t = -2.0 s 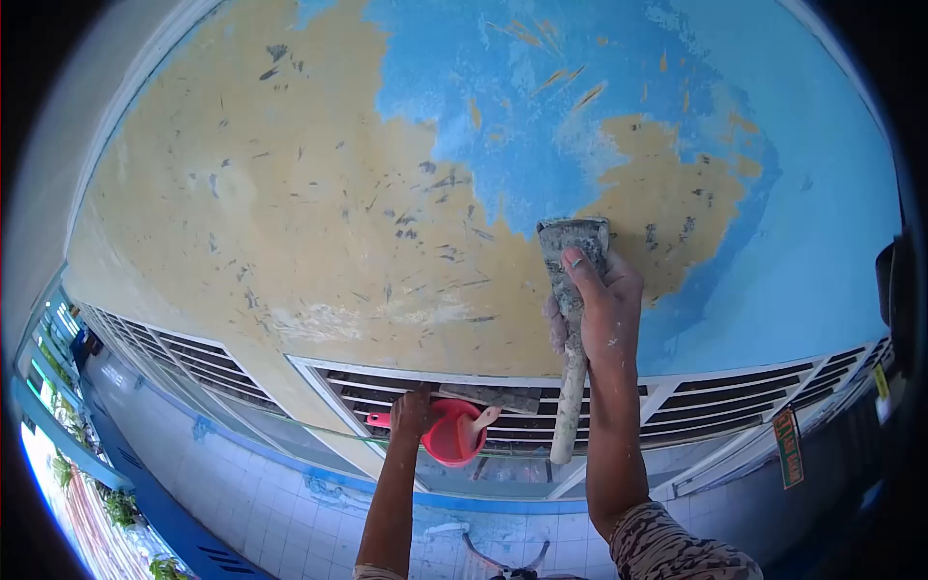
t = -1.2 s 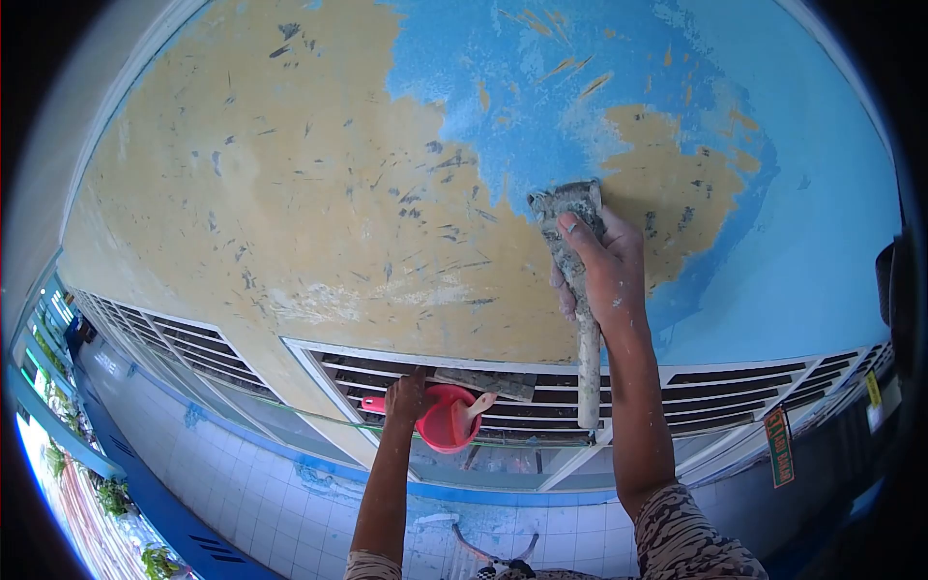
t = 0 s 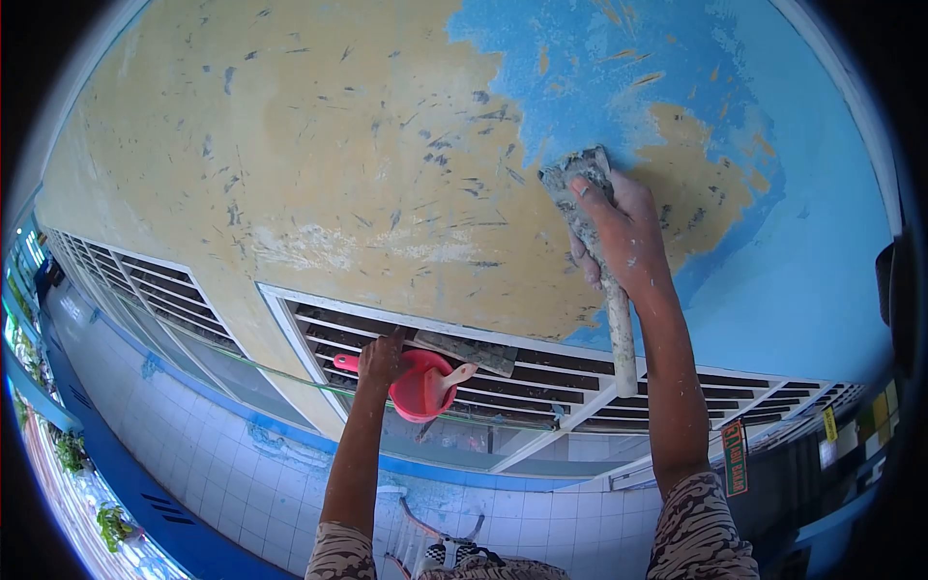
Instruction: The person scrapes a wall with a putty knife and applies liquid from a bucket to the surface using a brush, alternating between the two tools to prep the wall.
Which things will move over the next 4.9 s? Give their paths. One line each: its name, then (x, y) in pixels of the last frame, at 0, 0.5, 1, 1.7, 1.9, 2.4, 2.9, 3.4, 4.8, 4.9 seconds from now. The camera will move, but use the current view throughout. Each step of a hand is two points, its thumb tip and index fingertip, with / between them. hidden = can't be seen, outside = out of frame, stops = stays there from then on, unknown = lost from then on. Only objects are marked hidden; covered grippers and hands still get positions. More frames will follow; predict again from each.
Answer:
paint-crusted putty knife with white handle: (596, 246) (599, 252) (576, 224) (562, 238) (587, 265) (586, 261) (575, 233) (576, 216) (571, 206) (547, 152)
right hand: (579, 179)/(570, 197) (575, 179)/(566, 199) (555, 155)/(548, 180) (537, 173)/(533, 197) (574, 197)/(566, 218) (564, 193)/(558, 215) (564, 166)/(555, 187) (543, 132)/(535, 153) (543, 121)/(541, 148) (518, 74)/(513, 97)

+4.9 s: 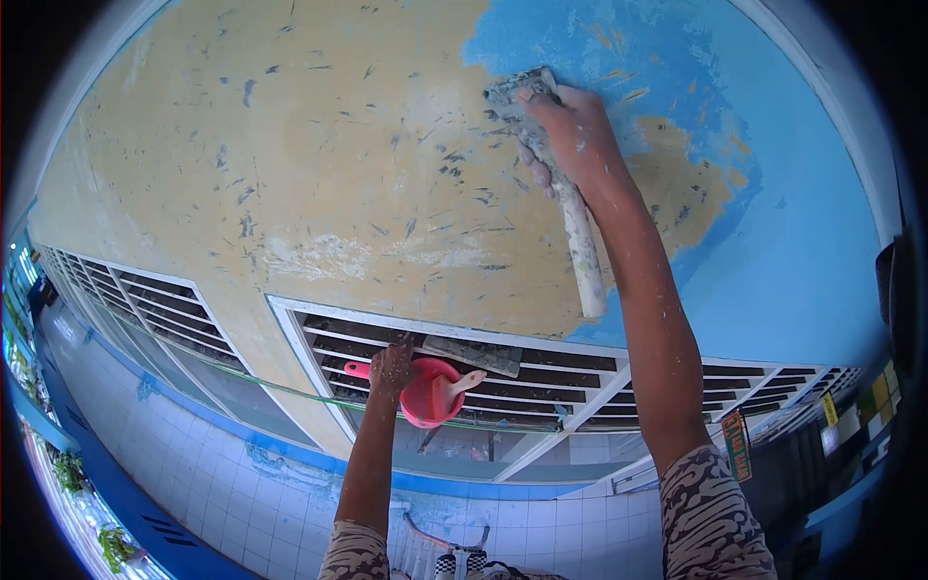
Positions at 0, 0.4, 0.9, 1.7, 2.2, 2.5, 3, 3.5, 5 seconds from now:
paint-crusted putty knife with white handle: (551, 162) (540, 145) (564, 185) (538, 120) (541, 158) (535, 148) (611, 234) (612, 241) (600, 267)
right hand: (526, 95)/(520, 115) (513, 79)/(511, 101) (533, 107)/(530, 125) (501, 41)/(500, 58) (505, 76)/(501, 95) (502, 71)/(500, 93) (601, 163)/(591, 181) (607, 174)/(597, 196) (596, 200)/(580, 220)

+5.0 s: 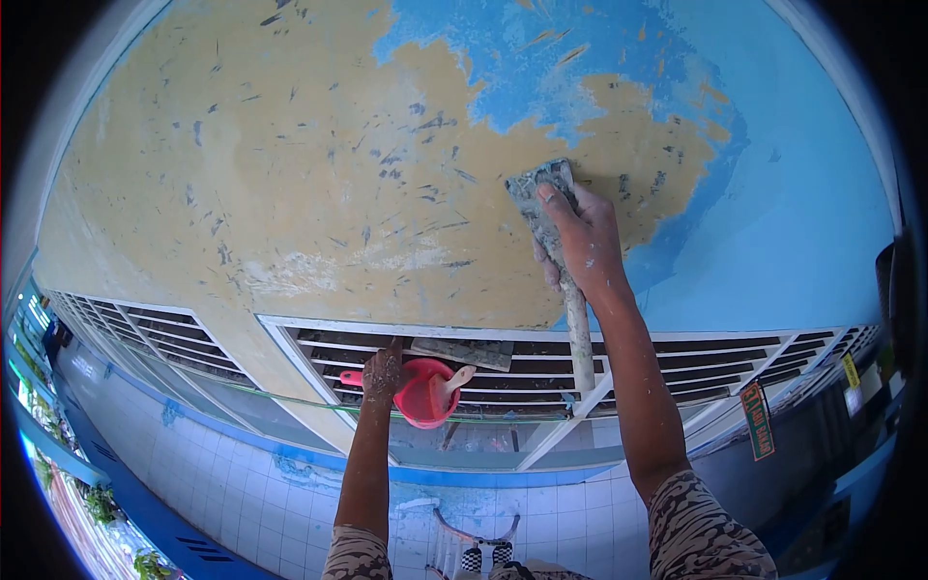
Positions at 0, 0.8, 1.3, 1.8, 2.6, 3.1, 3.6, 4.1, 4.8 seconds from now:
paint-crusted putty knife with white handle: (561, 252) (590, 537) (595, 576) (601, 512) (573, 513) (584, 490) (597, 498) (594, 508) (590, 502)
small pink bucket with a brush in it: (425, 393) (425, 393) (425, 393) (425, 393) (425, 393) (425, 393) (425, 393) (401, 417) (405, 336)
left hand: (412, 371)/(395, 334) (414, 374)/(394, 332) (418, 375)/(395, 327) (417, 375)/(397, 326) (415, 373)/(397, 328) (416, 375)/(395, 329) (412, 379)/(393, 325) (396, 396)/(397, 370) (387, 290)/(373, 280)
right hand: (545, 179)/(535, 203) (589, 520)/(587, 523) (594, 567)/(593, 574) (594, 515)/(592, 511) (564, 520)/(571, 522) (583, 473)/(578, 477) (614, 454)/(591, 473) (594, 474)/(587, 480) (578, 478)/(582, 471)

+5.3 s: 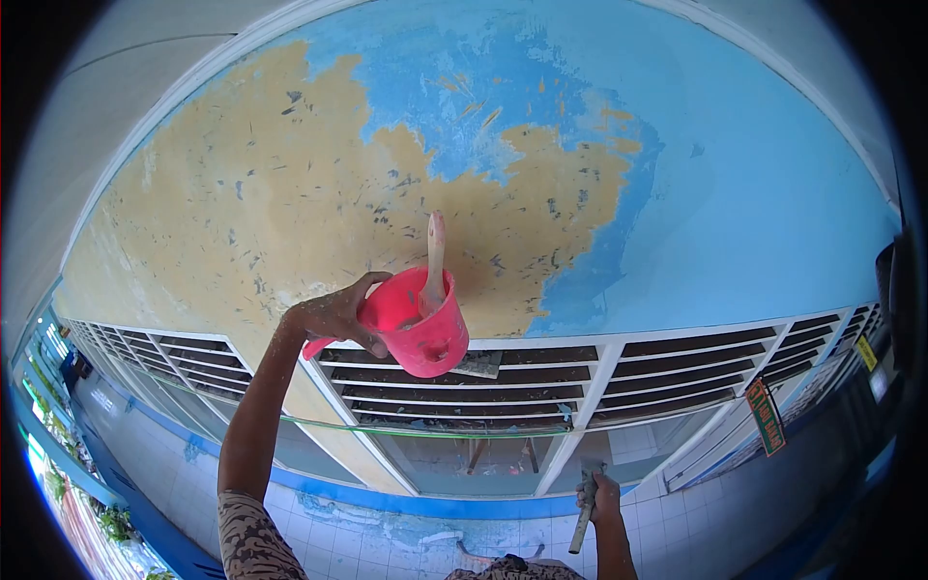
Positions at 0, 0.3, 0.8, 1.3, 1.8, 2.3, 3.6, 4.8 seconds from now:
paint-crusted putty knife with white handle: (589, 497) (588, 492) (593, 492) (645, 331) (602, 218) (588, 199) (584, 167) (572, 129)
small pink bucket with a brush in it: (418, 322) (413, 325) (436, 321) (458, 275) (449, 267) (446, 269) (445, 269) (430, 271)
left hand: (388, 349)/(392, 283) (381, 359)/(390, 284) (397, 321)/(409, 266) (411, 262)/(429, 212) (409, 231)/(407, 169) (406, 227)/(408, 171) (414, 226)/(407, 169) (393, 228)/(400, 172)
right hand: (593, 474)/(586, 477) (592, 474)/(587, 472) (585, 471)/(589, 453) (626, 304)/(643, 263) (578, 190)/(583, 154) (567, 170)/(574, 135) (563, 138)/(566, 104) (541, 95)/(542, 64)

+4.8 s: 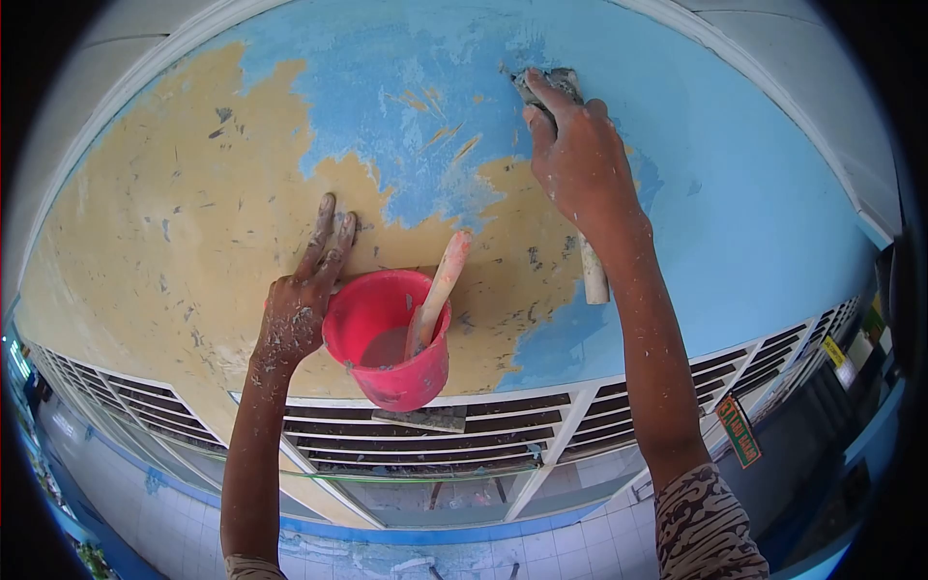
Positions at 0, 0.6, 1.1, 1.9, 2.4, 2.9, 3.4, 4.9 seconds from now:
paint-crusted putty knife with white handle: (570, 167) (567, 245) (555, 256) (540, 137) (556, 205) (559, 242) (587, 268) (581, 121)
small pink bucket with a brush in it: (389, 338) (360, 340) (334, 337) (324, 334) stops
left hand: (342, 285)/(350, 216) (322, 293)/(326, 223) (284, 285)/(301, 225) (283, 286)/(287, 222) (282, 291)/(285, 224) stops
right hand: (536, 121)/(538, 81) (538, 204)/(543, 158) (525, 223)/(531, 176) (498, 86)/(503, 50) (526, 159)/(527, 115) (532, 202)/(538, 161) (566, 234)/(574, 191) (544, 66)/(550, 28)

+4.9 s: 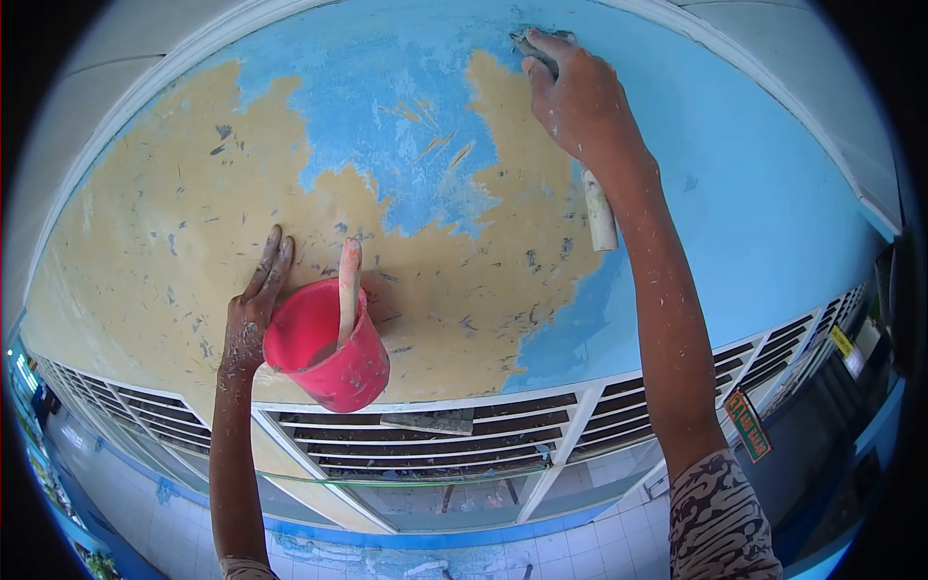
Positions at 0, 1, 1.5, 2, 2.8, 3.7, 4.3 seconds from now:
paint-crusted putty knife with white handle: (571, 123) (535, 115) (516, 248) (505, 252) (496, 280) (461, 249) (480, 318)
right hand: (531, 71)/(536, 33) (491, 74)/(494, 39) (481, 221)/(474, 173) (472, 226)/(469, 180) (467, 256)/(458, 207) (427, 225)/(422, 178) (442, 282)/(439, 242)

